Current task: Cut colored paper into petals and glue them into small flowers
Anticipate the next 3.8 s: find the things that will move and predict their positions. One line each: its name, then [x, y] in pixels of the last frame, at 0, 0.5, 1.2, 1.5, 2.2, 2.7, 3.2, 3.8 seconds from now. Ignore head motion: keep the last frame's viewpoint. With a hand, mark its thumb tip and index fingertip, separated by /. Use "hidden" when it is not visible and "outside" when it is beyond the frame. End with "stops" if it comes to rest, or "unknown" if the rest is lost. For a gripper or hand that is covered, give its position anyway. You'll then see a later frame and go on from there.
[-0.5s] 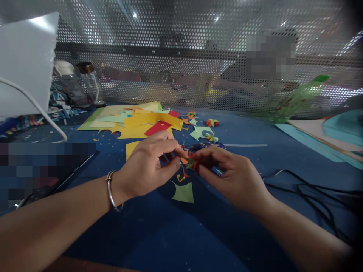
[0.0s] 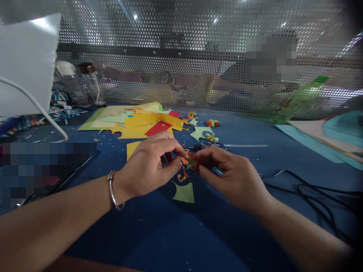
left hand: [178, 159]/[187, 158] [179, 160]/[187, 159] [181, 158]/[187, 156] [186, 159]/[187, 157] [187, 161]/[185, 156] [190, 166]/[188, 154] [195, 169]/[188, 153] [194, 165]/[195, 165]

